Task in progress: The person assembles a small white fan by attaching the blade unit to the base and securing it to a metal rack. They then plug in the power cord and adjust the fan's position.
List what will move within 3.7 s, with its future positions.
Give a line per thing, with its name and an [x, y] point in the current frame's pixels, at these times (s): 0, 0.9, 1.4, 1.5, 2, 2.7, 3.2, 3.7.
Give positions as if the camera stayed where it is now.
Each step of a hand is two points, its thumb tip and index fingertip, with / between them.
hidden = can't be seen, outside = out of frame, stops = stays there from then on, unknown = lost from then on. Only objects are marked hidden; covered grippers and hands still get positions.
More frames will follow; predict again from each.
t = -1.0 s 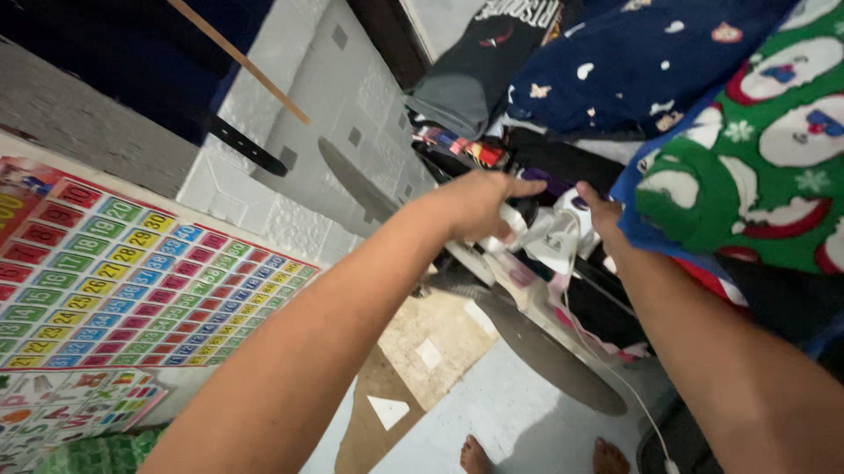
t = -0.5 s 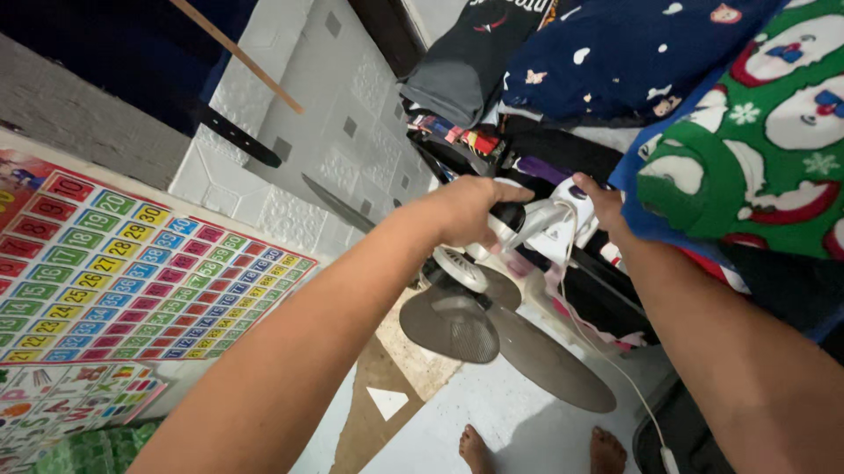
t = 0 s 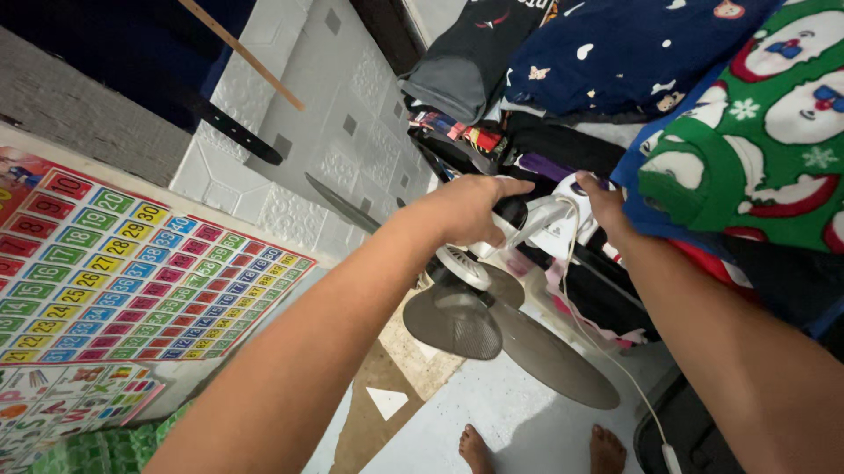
small white clip fan with gray blades: [476, 271] [476, 275] [468, 276] [465, 279] [462, 289] [468, 272] [474, 264] [500, 367]
left hand: [495, 247]/[530, 182] [500, 240]/[524, 164] [495, 241]/[516, 186] [492, 241]/[516, 182] [487, 263]/[500, 197] [498, 242]/[508, 186] [531, 228]/[539, 154] [626, 303]/[663, 188]
right hand: [578, 176]/[624, 171] [579, 179]/[617, 173] [576, 180]/[596, 194] [572, 181]/[594, 194] [573, 181]/[605, 179] [572, 186]/[604, 196] [559, 193]/[583, 177] [725, 338]/[718, 270]

